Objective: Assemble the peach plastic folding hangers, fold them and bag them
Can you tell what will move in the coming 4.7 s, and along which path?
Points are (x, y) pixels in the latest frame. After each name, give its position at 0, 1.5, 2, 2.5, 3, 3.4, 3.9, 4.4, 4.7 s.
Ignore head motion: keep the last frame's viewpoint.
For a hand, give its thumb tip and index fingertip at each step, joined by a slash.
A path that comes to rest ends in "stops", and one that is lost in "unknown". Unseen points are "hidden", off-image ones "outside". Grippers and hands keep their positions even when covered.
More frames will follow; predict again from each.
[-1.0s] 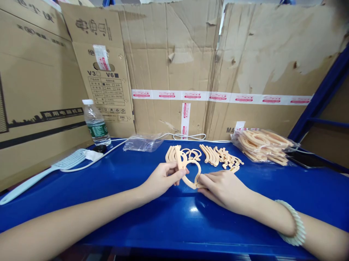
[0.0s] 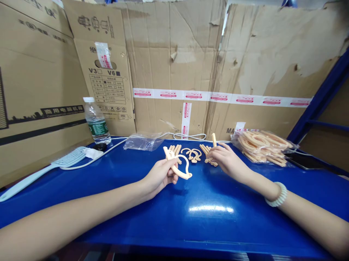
peach hanger arm: (174, 167) (178, 169) (183, 166) (181, 162) (181, 172) (180, 177) (174, 173) (173, 178) (177, 173)
peach hanger hook: (185, 159) (189, 162) (199, 186) (192, 187) (178, 191) (177, 196) (176, 191) (190, 172) (191, 165)
peach hanger arm: (214, 141) hidden hidden hidden (212, 192) (213, 197) (216, 187) (221, 153) hidden
small peach hanger clip: hidden (181, 154) (192, 155) (203, 156) (196, 171) (193, 175) (202, 168) (227, 153) hidden
left hand: (179, 158)/(178, 166) (189, 165)/(183, 176) (188, 170)/(190, 167) (180, 165)/(185, 167) (181, 172)/(187, 168) (186, 177)/(182, 179) (181, 167)/(181, 174) (178, 157)/(179, 164) (178, 158)/(179, 160)
right hand: (213, 157)/(206, 160) (201, 184)/(187, 178) (203, 177)/(194, 160) (208, 164)/(200, 149) (199, 175)/(192, 178) (195, 177)/(195, 190) (203, 169)/(200, 180) (229, 151)/(220, 153) (232, 152)/(219, 151)

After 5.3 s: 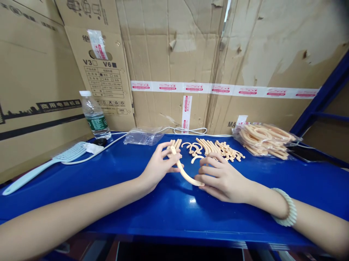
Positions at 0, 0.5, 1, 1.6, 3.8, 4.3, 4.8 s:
peach hanger arm: (183, 171) (186, 168) (177, 165) (173, 163) hidden hidden hidden
peach hanger hook: (198, 158) (211, 160) (211, 166) (211, 173) hidden hidden hidden
left hand: (181, 154)/(174, 145) (190, 178)/(193, 175) (191, 182)/(192, 184) (179, 177)/(187, 185) (173, 162)/(175, 160) (173, 162)/(175, 161) (181, 172)/(183, 155)
right hand: (201, 185)/(196, 181) (200, 183)/(200, 184) (195, 193)/(198, 187) (198, 180)/(207, 182) unknown

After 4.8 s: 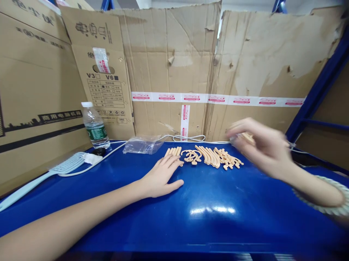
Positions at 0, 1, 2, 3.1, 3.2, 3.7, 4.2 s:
left hand: (182, 182)/(184, 164) (186, 186)/(184, 163) (181, 171)/(180, 154) (180, 170)/(181, 156) (180, 169)/(181, 155) (172, 163)/(176, 153) (170, 162)/(174, 153)
right hand: (230, 143)/(221, 139) (215, 166)/(211, 150) (203, 161)/(199, 155) (205, 158)/(205, 162) (206, 158)/(206, 162) (208, 156)/(210, 163) (215, 153)/(218, 161)

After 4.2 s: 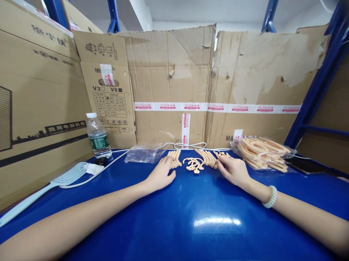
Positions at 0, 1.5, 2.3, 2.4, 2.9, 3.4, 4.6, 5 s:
peach hanger arm: (169, 154) (165, 162) (187, 173) (186, 175) (176, 180) (174, 185) (182, 179) (177, 174)
peach hanger hook: hidden (185, 161) (199, 166) (200, 167) (210, 171) (202, 173) (198, 174) (193, 167)
left hand: (173, 171)/(176, 161) (161, 168)/(168, 168) (190, 185)/(190, 181) (192, 186)/(189, 169) (194, 189)/(185, 188) (194, 191)/(185, 192) (199, 199)/(193, 190) (197, 188)/(190, 185)
right hand: (217, 162)/(221, 169) (188, 162)/(187, 163) (200, 174)/(195, 172) (201, 173)/(197, 173) (199, 182)/(200, 174) (198, 187)/(196, 187) (194, 193)/(199, 196) (205, 167)/(201, 163)

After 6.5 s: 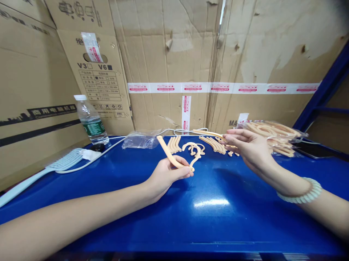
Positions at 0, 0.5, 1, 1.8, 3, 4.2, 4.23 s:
peach hanger arm: (171, 157) (171, 159) (175, 161) (178, 164) (178, 160) (184, 175) (184, 173)
peach hanger hook: (197, 150) (189, 157) (189, 165) (192, 165) (191, 158) (204, 159) (203, 157)
peach hanger arm: (210, 133) (214, 146) (215, 156) (210, 161) (211, 157) (218, 173) (218, 171)
left hand: (195, 170)/(188, 166) (197, 173)/(189, 167) (198, 178)/(194, 174) (198, 183)/(193, 178) (197, 181)/(189, 176) (173, 176)/(171, 176) (173, 174)/(171, 174)
right hand: (225, 136)/(228, 132) (206, 164)/(206, 158) (201, 176)/(202, 170) (198, 185)/(200, 178) (200, 178)/(203, 169) (229, 170)/(228, 172) (228, 169)/(227, 171)

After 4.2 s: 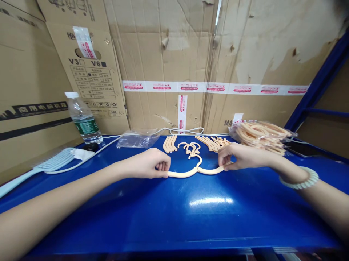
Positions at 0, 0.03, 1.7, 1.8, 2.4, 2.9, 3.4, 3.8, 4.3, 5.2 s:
peach hanger arm: (179, 175) (179, 173) (175, 171) (175, 171) (175, 164) (171, 165) stops
peach hanger hook: (198, 158) (198, 156) (191, 155) (191, 155) (192, 150) stops
peach hanger arm: (213, 172) (213, 170) (205, 170) (205, 170) (209, 164) (206, 164) stops
peach hanger arm: hidden hidden hidden hidden (165, 144) (165, 144) (165, 144) (164, 143) (164, 144) (160, 131)
peach hanger hook: hidden hidden hidden hidden hidden hidden hidden (188, 140) (188, 130) (196, 134)
left hand: (168, 175)/(165, 175) (168, 173)/(166, 174) (163, 174)/(162, 171) (162, 172)/(161, 170) (165, 165)/(162, 165) (163, 150)/(163, 151) (161, 150)/(168, 147) (161, 150)/(168, 150) (163, 151)/(166, 154) (166, 140)/(167, 139)
right hand: (223, 169)/(222, 171) (222, 168)/(221, 170) (236, 256)/(210, 257) (213, 184)/(203, 177) (217, 164)/(217, 165) (219, 157)/(218, 157) (205, 149)/(200, 148) (192, 146)/(189, 148) (188, 128)/(184, 131) (199, 130)/(195, 131)

